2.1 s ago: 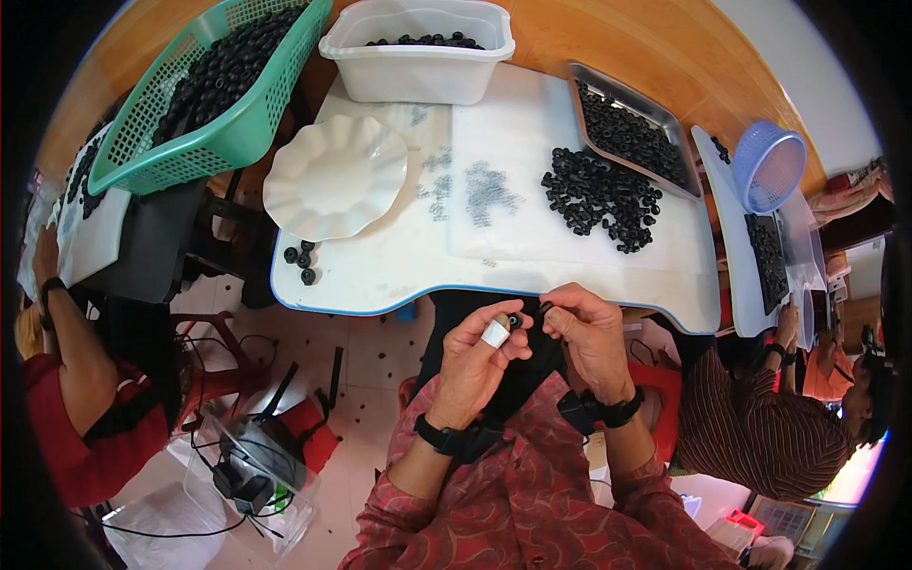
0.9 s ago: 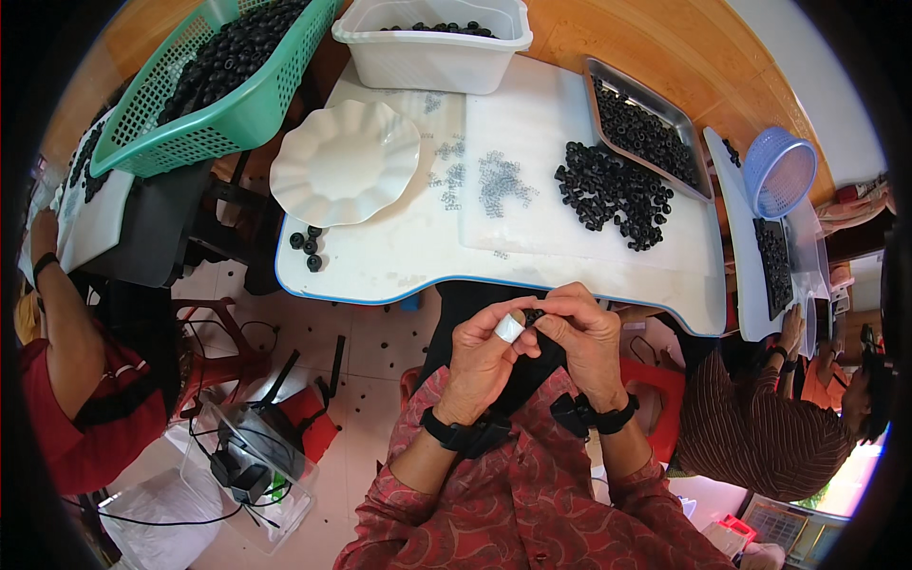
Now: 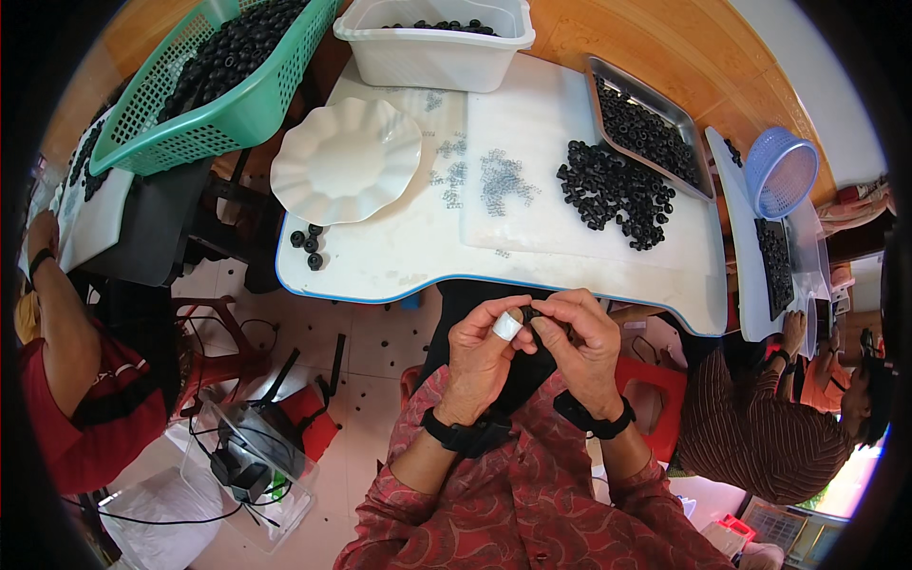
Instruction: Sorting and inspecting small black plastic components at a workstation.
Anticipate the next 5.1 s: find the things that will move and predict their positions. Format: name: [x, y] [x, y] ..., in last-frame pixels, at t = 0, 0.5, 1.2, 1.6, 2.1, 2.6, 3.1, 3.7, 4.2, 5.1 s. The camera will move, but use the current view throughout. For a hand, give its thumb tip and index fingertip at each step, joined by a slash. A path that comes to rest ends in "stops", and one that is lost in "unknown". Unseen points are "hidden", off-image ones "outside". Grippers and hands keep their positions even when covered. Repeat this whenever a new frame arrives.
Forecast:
left hand: [513, 317]/[523, 299] [513, 318]/[522, 298] [508, 311]/[526, 300] [508, 311]/[525, 298] [510, 314]/[525, 298] [513, 318]/[522, 298] [513, 320]/[520, 301] [515, 319]/[528, 306] [527, 327]/[531, 308] [534, 333]/[539, 318]
right hand: [540, 322]/[540, 304] [541, 322]/[540, 306] [542, 322]/[540, 307] [540, 321]/[540, 305] [540, 322]/[541, 307] [539, 325]/[538, 308] [541, 326]/[540, 310] [542, 327]/[542, 313] [544, 335]/[543, 322] [540, 341]/[540, 328]

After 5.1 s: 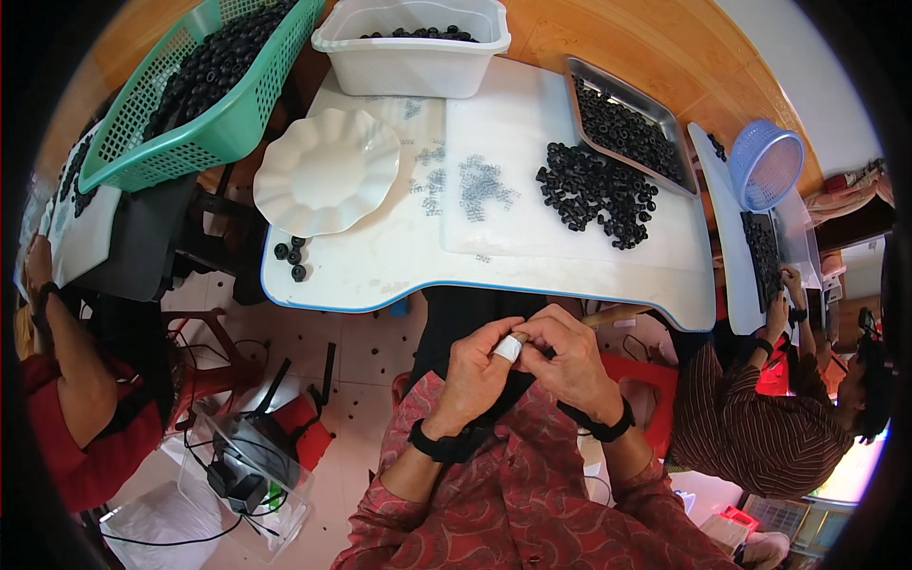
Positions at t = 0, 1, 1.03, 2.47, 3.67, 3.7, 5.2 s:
round black plastic cap: hidden [500, 324] [501, 325] [468, 312] [475, 312] [475, 312] [500, 324]
left hand: [518, 336]/[523, 321] [490, 325]/[510, 311] [492, 326]/[511, 312] [454, 315]/[475, 291] [456, 315]/[477, 294] [458, 314]/[479, 293] [493, 325]/[502, 304]
right hand: [525, 343]/[523, 331] [504, 341]/[500, 315] [501, 339]/[499, 313] [500, 269]/[498, 256] [532, 213]/[535, 211] [535, 208]/[537, 206] [525, 331]/[516, 320]

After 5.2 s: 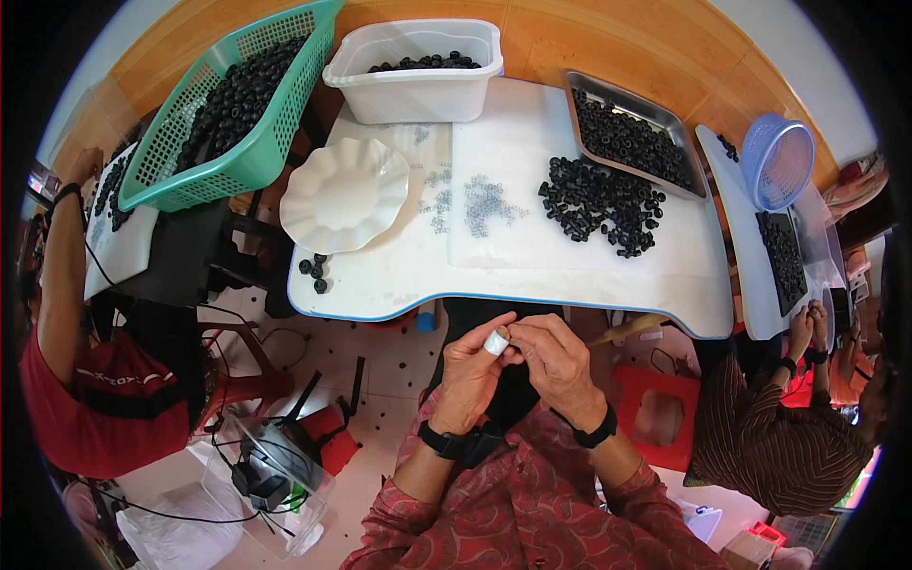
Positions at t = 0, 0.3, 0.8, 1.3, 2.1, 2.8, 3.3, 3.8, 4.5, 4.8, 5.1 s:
round black plastic cap: [507, 333] [514, 332] [517, 337] [518, 341] [516, 340] [513, 340] [495, 314] [498, 296] hidden hidden hidden
left hand: [500, 334]/[510, 314] [510, 343]/[518, 316] [513, 347]/[517, 321] [512, 349]/[518, 324] [518, 353]/[517, 326] [516, 354]/[513, 328] [489, 328]/[492, 303] [477, 312]/[491, 284] [485, 304]/[497, 281] [497, 308]/[501, 293] [494, 303]/[505, 284]
right hand: [530, 340]/[519, 328] [535, 336]/[529, 326] [535, 343]/[537, 331] [533, 346]/[534, 335] [534, 340]/[533, 331] [529, 341]/[527, 332] [507, 318]/[508, 309] [509, 298]/[504, 293] [511, 297]/[501, 290] [513, 299]/[506, 288] [510, 294]/[508, 291]

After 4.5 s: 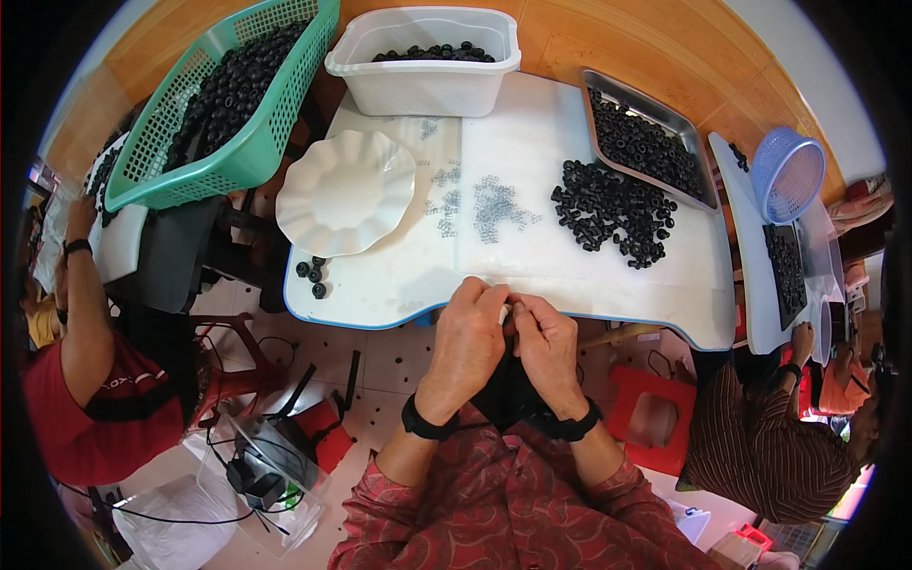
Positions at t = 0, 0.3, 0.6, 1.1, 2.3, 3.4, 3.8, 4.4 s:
round black plastic cap: hidden hidden hidden hidden [508, 302] [523, 338] [538, 360] [552, 385]
small black plastic insert: hidden hidden hidden hidden hidden [552, 333] [551, 365] [563, 390]
left hand: [491, 312]/[505, 289] [504, 317]/[508, 302] [501, 312]/[513, 293] [501, 312]/[509, 301] [488, 314]/[506, 294] [512, 344]/[521, 318] [526, 365]/[536, 339] [541, 389]/[555, 366]
right hand: [518, 306]/[508, 297] [520, 308]/[513, 296] [518, 303]/[515, 299] [515, 301]/[512, 304] [517, 301]/[517, 300] [557, 342]/[559, 327] [558, 373]/[560, 361] [571, 398]/[571, 385]

